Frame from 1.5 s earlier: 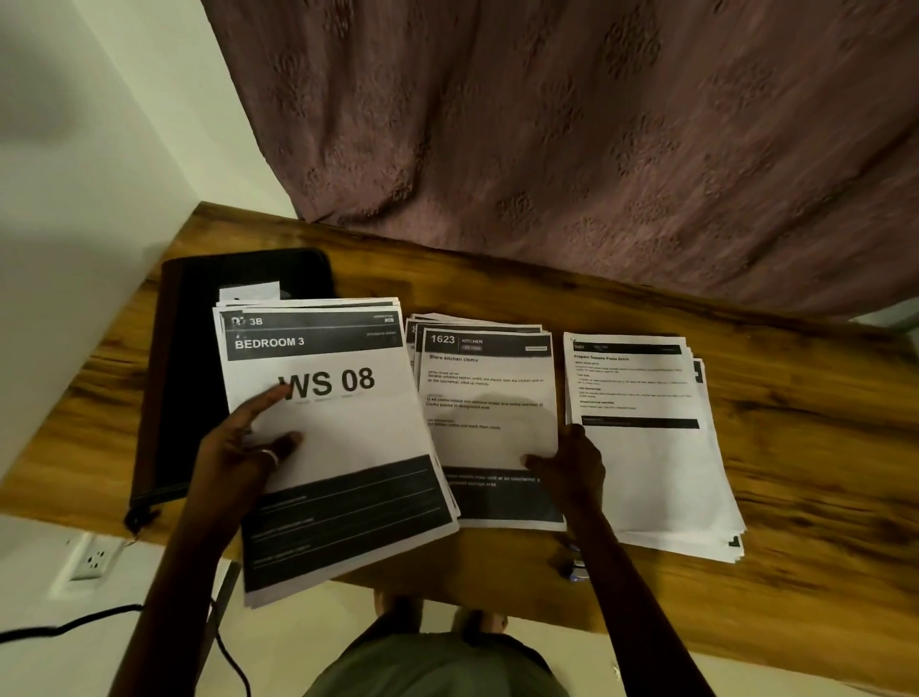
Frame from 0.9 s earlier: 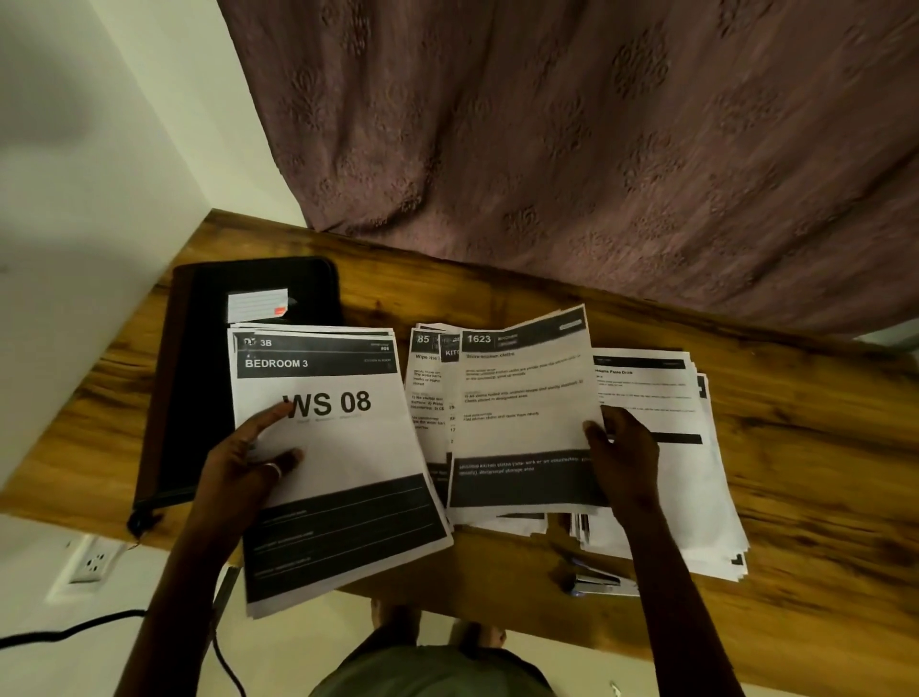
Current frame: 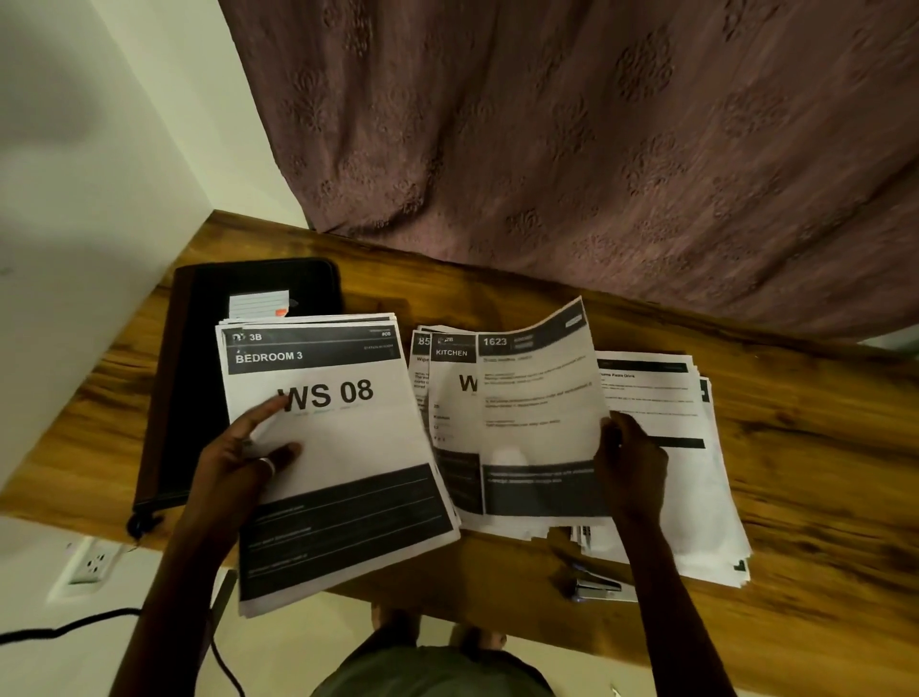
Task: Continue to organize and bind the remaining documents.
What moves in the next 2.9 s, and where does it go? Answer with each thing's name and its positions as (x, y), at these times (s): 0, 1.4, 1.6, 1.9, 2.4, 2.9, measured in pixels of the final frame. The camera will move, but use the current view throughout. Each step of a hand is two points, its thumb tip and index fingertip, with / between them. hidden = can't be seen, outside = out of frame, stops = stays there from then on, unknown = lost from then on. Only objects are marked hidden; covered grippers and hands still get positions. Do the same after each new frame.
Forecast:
first bundle of printed sheets (WS 08, then 1623 on top): (333, 457) (370, 480) (362, 463) (373, 462) (394, 461) (401, 458)
WS 12 Kitchen sheet: (462, 420) (503, 425) (503, 424) (503, 413) (504, 386) (492, 403)
left hand: (294, 447)/(288, 397) (317, 457)/(246, 382) (292, 451)/(258, 391) unknown
right hand: (603, 427)/(607, 419) (539, 456)/(574, 429) (556, 441)/(571, 431) unknown

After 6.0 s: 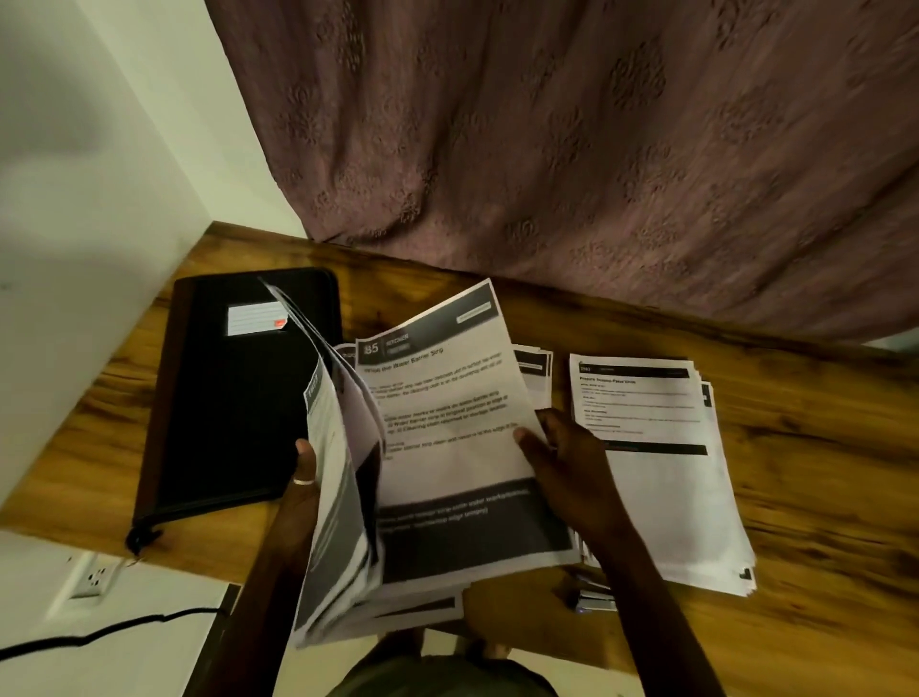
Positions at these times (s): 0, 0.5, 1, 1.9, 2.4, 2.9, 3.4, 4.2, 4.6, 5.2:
first bundle of printed sheets (WS 08, then 1623 on top): (388, 481) (419, 471) (444, 464) (494, 389) (494, 393) (495, 405) (497, 406) (496, 412) (496, 410) (493, 400)
right hand: (520, 429)/(519, 418) (524, 441)/(501, 440) (550, 404)/(503, 413) (564, 390)/(584, 355) (572, 388)/(581, 361) (585, 388)/(583, 369) (587, 391)/(584, 380) (583, 389)/(585, 381) (585, 388)/(584, 378) (580, 376)/(578, 359)

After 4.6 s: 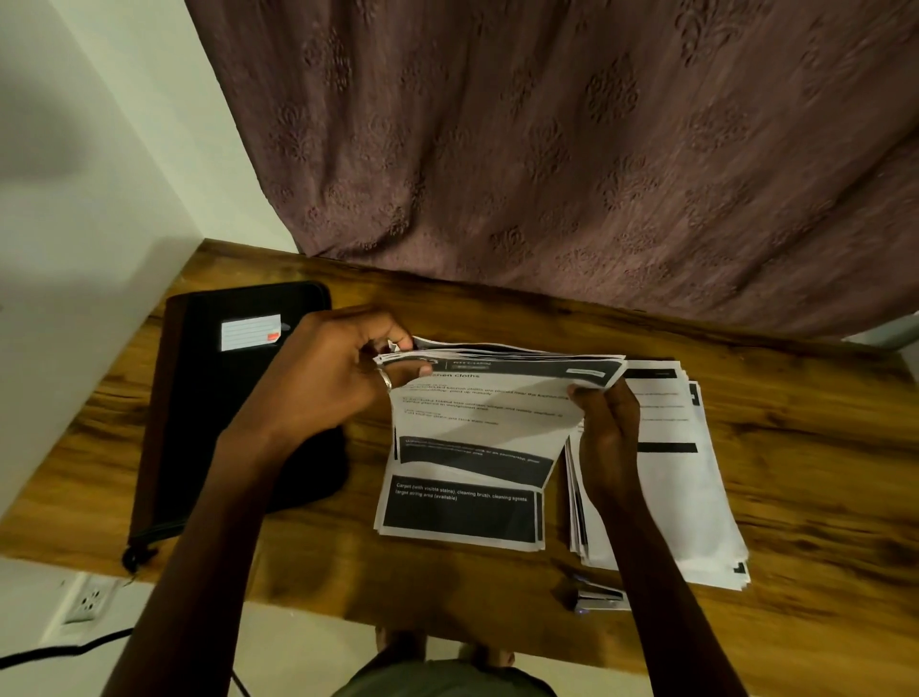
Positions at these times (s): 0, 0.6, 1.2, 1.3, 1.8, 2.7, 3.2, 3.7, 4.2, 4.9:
first bundle of printed sheets (WS 08, then 1623 on top): (488, 412) (485, 403) (486, 397) (489, 393) (479, 385) (476, 484) (408, 489) (433, 498) (455, 492) (470, 523)
small metal and blue stapler: (600, 595) (600, 595) (600, 595) (600, 595) (600, 595) (600, 595) (581, 579) (598, 594) (595, 407) (483, 364)
left hand: (425, 367)/(412, 353) (418, 350)/(421, 333) (425, 377)/(414, 350) (423, 368)/(415, 342) (424, 367)/(405, 342) (430, 422)/(430, 380) (364, 433)/(364, 391) (396, 445)/(397, 403) (422, 437)/(428, 397) (443, 455)/(428, 374)
right hand: (574, 389)/(573, 379) (568, 377)/(566, 361) (560, 399)/(571, 371) (558, 390)/(572, 365) (551, 389)/(562, 362) (543, 404)/(546, 387) (560, 595)/(572, 557) (570, 589)/(574, 568) (580, 378)/(565, 371) (458, 357)/(448, 352)

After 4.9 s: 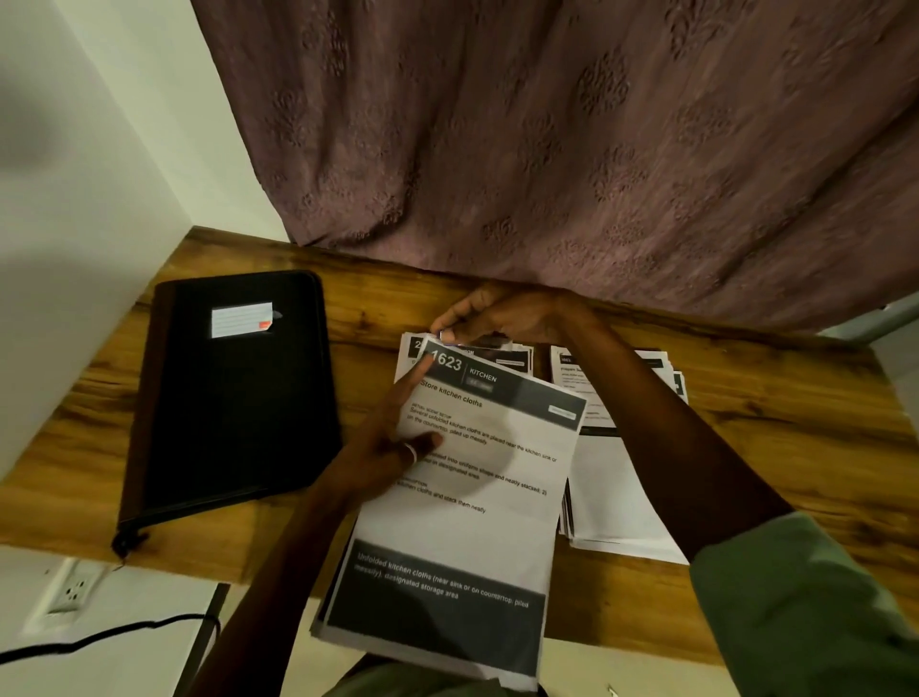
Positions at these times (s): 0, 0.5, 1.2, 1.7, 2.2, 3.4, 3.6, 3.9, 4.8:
first bundle of printed sheets (WS 08, then 1623 on top): (462, 503) (459, 503) (455, 503) (449, 509) (452, 515) (480, 470) (540, 444) (633, 439) (630, 444)
small metal and blue stapler: (481, 338) (466, 339) (445, 341) (438, 342) (439, 342) (605, 458) (680, 439) (769, 428) (738, 460)

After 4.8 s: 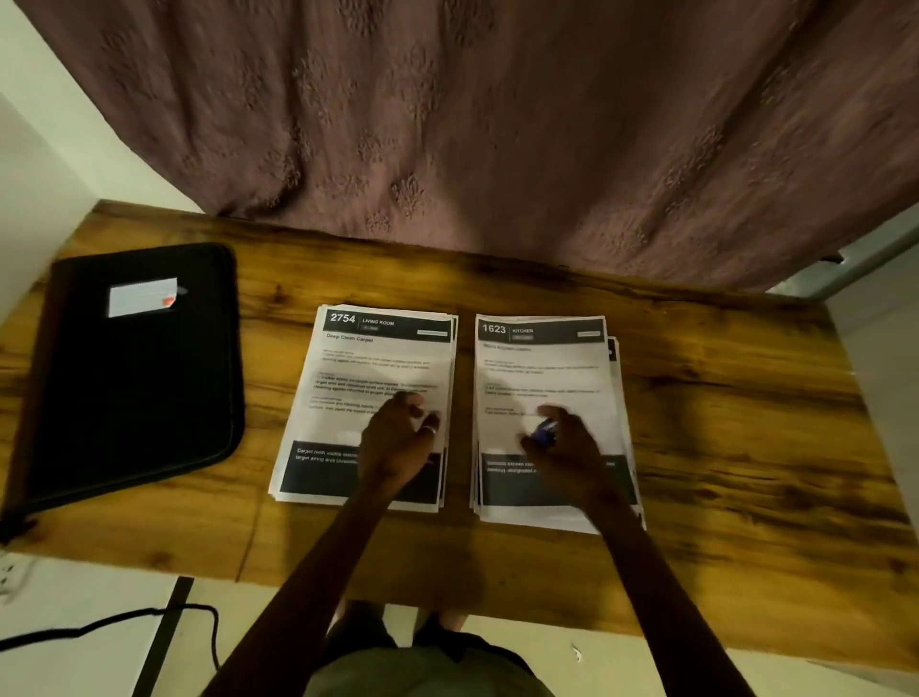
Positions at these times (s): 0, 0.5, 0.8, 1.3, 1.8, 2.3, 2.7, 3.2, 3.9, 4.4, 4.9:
small metal and blue stapler: (544, 431) (385, 552) (367, 537) (241, 479) stops
2754 Living Room sheet and its bundle: (370, 405) (370, 405) (370, 405) (370, 405) (351, 398) (371, 383) (316, 393) (222, 406) (234, 391) (254, 409) (215, 401)
sheet with thin black bars: hidden hidden hidden hidden hidden hidden hidden (394, 402) (401, 369) hidden hidden
sheet with thin black bars: hidden hidden hidden hidden hidden hidden hidden hidden hidden (391, 358) (394, 403)
left hand: (432, 414)/(416, 401) (362, 465)/(355, 437) (360, 472)/(357, 441) (332, 433)/(297, 392) (337, 427)/(294, 388) (318, 393)/(298, 379) (302, 393)/(298, 383) (206, 415)/(208, 404) (223, 403)/(232, 399) (221, 409)/(237, 404) (185, 409)/(211, 407)
right hand: (517, 445)/(530, 415) (454, 572)/(450, 513) (458, 569)/(457, 515) (397, 413)/(444, 399) (427, 412)/(440, 403) (449, 388)/(456, 377) (422, 392)/(425, 388) (420, 415)/(452, 396) (430, 375)/(434, 368) (393, 384)/(395, 382) (424, 412)/(450, 401)

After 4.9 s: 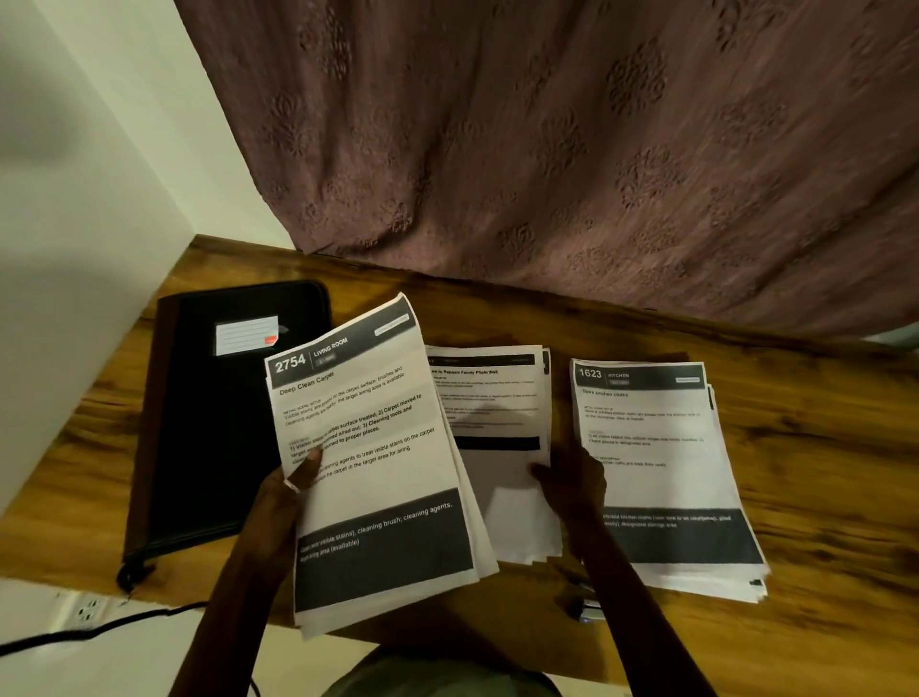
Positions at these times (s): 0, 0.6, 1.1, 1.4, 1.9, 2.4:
2754 Living Room sheet and its bundle: (370, 460) (389, 462) (407, 466) (374, 471) (358, 470) (377, 474)
sheet with thin black bars: (495, 448) (514, 424) (490, 424) hidden hidden hidden
1563 Kitchen sheet: hidden hidden (522, 402) (509, 438) (499, 442) (563, 377)
left hand: (318, 459)/(333, 454) (334, 455)/(348, 448) (350, 453)/(358, 447) (321, 461)/(335, 456) (302, 464)/(316, 460) (321, 458)/(328, 458)
right hand: (529, 460)/(551, 448) (565, 427)/(568, 415) (506, 445)/(497, 437) (539, 448)/(554, 441) (539, 454)/(553, 440) (642, 390)/(643, 382)

